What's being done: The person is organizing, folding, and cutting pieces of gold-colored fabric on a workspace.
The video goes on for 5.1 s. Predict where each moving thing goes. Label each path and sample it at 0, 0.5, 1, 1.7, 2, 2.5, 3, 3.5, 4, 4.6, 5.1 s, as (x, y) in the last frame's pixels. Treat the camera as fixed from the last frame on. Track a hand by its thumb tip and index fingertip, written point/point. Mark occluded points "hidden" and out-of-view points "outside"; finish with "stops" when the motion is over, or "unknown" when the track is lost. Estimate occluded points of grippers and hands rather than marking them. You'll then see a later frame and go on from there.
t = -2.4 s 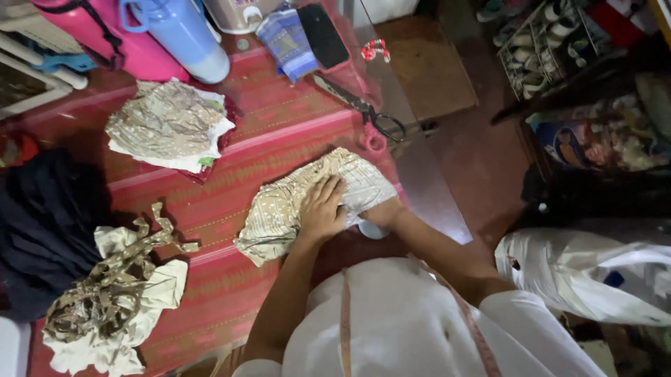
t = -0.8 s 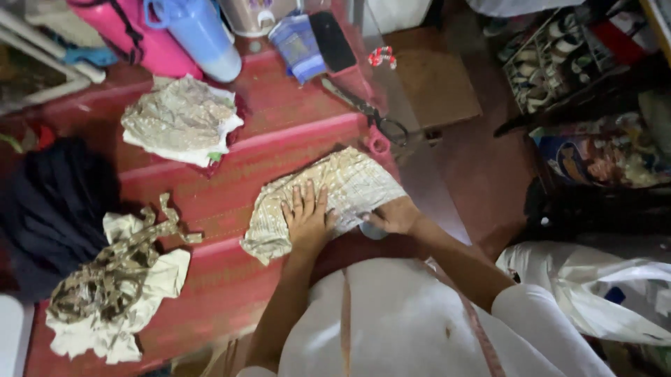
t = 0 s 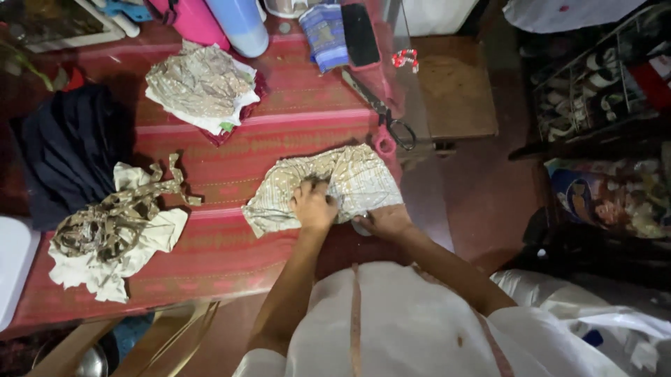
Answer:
large scissors with pink and black handles: (381, 110) (381, 110) (381, 110) (381, 110) (381, 110) (381, 110) (381, 110) (381, 110) (385, 111) (422, 165) (412, 229)
large gold dotted fabric piece: (321, 188) (323, 187) (321, 185) (325, 182) (315, 176) (313, 177) (315, 176) (314, 175) (316, 173) stops
left hand: (331, 199)/(325, 187) (333, 184)/(326, 178) (328, 196)/(327, 186) (352, 188)/(350, 178) (347, 180)/(340, 157) (350, 189)/(365, 161) (360, 185)/(367, 161) (361, 182)/(370, 164) stops
right hand: (354, 216)/(373, 219) (357, 220)/(365, 211) (349, 207)/(367, 208) (352, 200)/(370, 201) (346, 194)/(363, 186) (345, 193)/(356, 179) (357, 200)/(369, 187) (379, 188)/(381, 179) (379, 140)/(392, 128) (416, 183)/(423, 184) (424, 237)/(409, 257)

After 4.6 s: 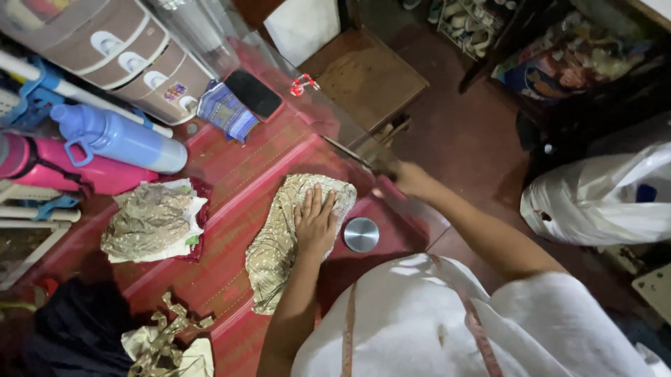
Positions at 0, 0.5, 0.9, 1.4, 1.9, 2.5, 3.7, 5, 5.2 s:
large scissors with pink and black handles: (372, 168) (402, 227) (401, 229) (381, 216) (387, 214) (387, 220) (370, 220) (353, 167) (354, 166)
large gold dotted fabric piece: (290, 230) (293, 230) (291, 231) (289, 232) (291, 236) (291, 235) (299, 241) (294, 244) (303, 242)
left hand: (336, 212)/(333, 191) (335, 211)/(334, 190) (335, 212)/(334, 191) (336, 214)/(337, 192) (359, 212)/(343, 199) (348, 200)/(348, 204) (352, 225)/(351, 228) (346, 249)/(342, 240) (362, 253)/(359, 240)
right hand: (379, 185)/(387, 181) (418, 225)/(419, 251) (420, 224)/(420, 252) (403, 205)/(393, 237) (409, 204)/(406, 233) (409, 212)/(406, 242) (395, 207)/(389, 239) (371, 189)/(372, 174) (376, 191)/(373, 175)

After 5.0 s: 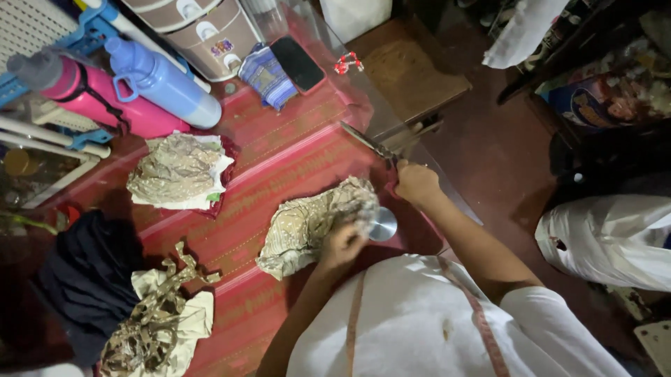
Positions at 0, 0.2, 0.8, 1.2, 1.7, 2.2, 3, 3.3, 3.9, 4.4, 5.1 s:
large scissors with pink and black handles: (388, 157) (386, 156) (348, 158) stops
large gold dotted fabric piece: (316, 222) (325, 222) (321, 227) (316, 231) (317, 229) (316, 231) (307, 235) (307, 235) (307, 235) (305, 222) (294, 204)
small gold fabric cutout: hidden hidden hidden (356, 207) (355, 195) (355, 198) (357, 206) (351, 203) (226, 186) (168, 158) (170, 165)
left hand: (366, 237)/(363, 228) (383, 245)/(381, 231) (351, 222)/(333, 207) (350, 227)/(335, 203) (354, 224)/(340, 203) (353, 225)/(340, 205) (363, 222)/(342, 191) (348, 218)/(339, 201) (236, 188)/(214, 148) (174, 177)/(134, 150) (312, 240)/(297, 210)
right hand: (402, 183)/(405, 168) (405, 186)/(405, 170) (363, 193)/(360, 189) (365, 205)/(367, 198) (363, 193)/(356, 181) (358, 200)/(357, 183) (361, 198)/(357, 187) (355, 179)/(350, 168) (324, 199)/(323, 185) (333, 223)/(318, 206) (316, 203)/(311, 181)

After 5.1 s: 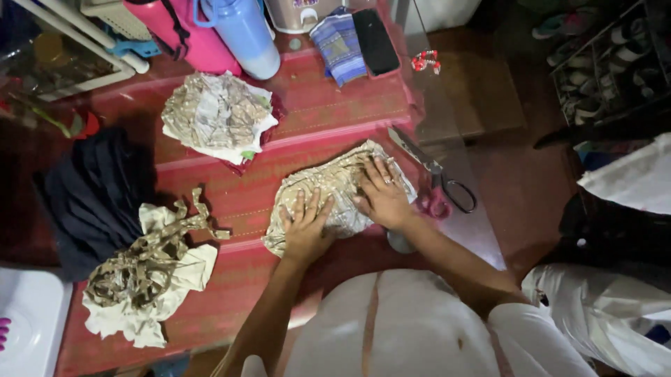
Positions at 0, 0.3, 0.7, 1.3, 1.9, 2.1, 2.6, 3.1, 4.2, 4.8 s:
large gold dotted fabric piece: (338, 195) (335, 198) (331, 199) (329, 201) (310, 204) (311, 206) (314, 202) (324, 201) stops
left hand: (339, 233)/(333, 199) (334, 223)/(330, 202) (352, 222)/(347, 188) (349, 210)/(345, 186) (283, 204)/(310, 196) (303, 199)/(318, 200) (298, 187)/(317, 187) (304, 199)/(310, 201) (292, 221)/(288, 204) (301, 223)/(296, 199)
right hand: (354, 198)/(356, 174) (369, 186)/(372, 161) (383, 183)/(390, 173) (370, 180)/(364, 178) (312, 234)/(301, 205) (314, 248)/(306, 228) (309, 253)/(309, 240) (323, 222)/(326, 203) (328, 238)/(342, 227) (319, 248)/(341, 233)

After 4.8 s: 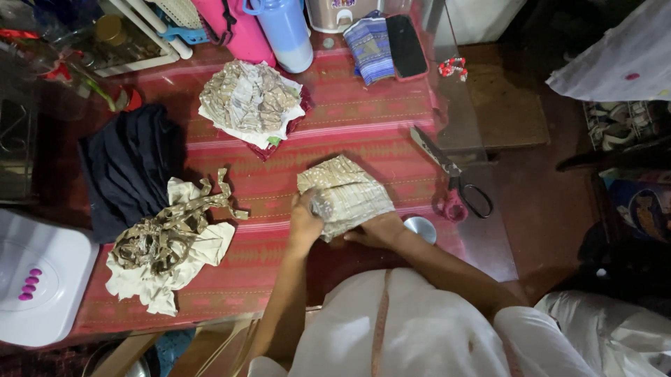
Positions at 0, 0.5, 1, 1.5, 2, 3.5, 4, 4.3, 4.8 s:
large scissors with pink and black handles: (453, 172) (453, 172) (453, 172) (453, 172) (453, 172) (453, 172) (453, 172) (459, 179) (454, 208)
large gold dotted fabric piece: (344, 195) (349, 194) (353, 190) (355, 181) (355, 182) (361, 187) (357, 186) stops
left hand: (319, 213)/(317, 189) (344, 211)/(346, 200) (362, 195)/(355, 175) (373, 191)/(361, 169) (370, 226)/(354, 204) (395, 214)/(375, 183) (379, 204)/(377, 197) stops
right hand: (335, 237)/(358, 225) (339, 239)/(363, 224) (356, 235)/(359, 210) (374, 217)/(379, 202) (364, 214)/(373, 208) (390, 232)/(392, 213) (431, 203)/(438, 193) (456, 210)/(467, 194) (457, 227)/(464, 229)

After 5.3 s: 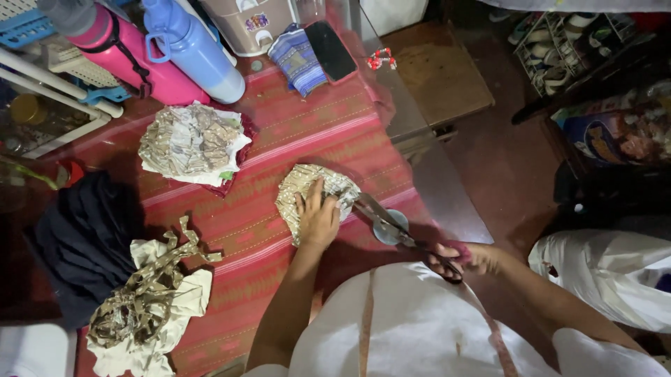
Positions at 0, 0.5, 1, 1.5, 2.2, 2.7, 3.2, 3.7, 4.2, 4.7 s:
large scissors with pink and black handles: (407, 239) (391, 220) (391, 213) (391, 218) (387, 217) (384, 214) (375, 214) (368, 213) (373, 207) (390, 189)
large gold dotted fabric piece: (315, 197) (309, 200) (311, 201) (311, 201) (311, 202) (316, 205) (319, 207) (324, 211) (327, 211) (336, 212)
left hand: (339, 206)/(336, 201) (342, 212)/(341, 205) (349, 213)/(343, 209) (348, 197)/(346, 197) (349, 201)/(350, 199) (354, 213)/(352, 208) (350, 224)/(348, 219) (357, 235)/(354, 229) (358, 240)/(352, 236) (365, 227)/(359, 222)
right hand: (431, 243)/(430, 260) (416, 212)/(409, 240) (421, 203)/(411, 234) (420, 210)/(412, 241) (413, 210)/(410, 237) (412, 206)/(406, 237) (406, 207)/(402, 235) (398, 204)/(393, 231) (389, 200)/(389, 222) (391, 202)/(406, 215)

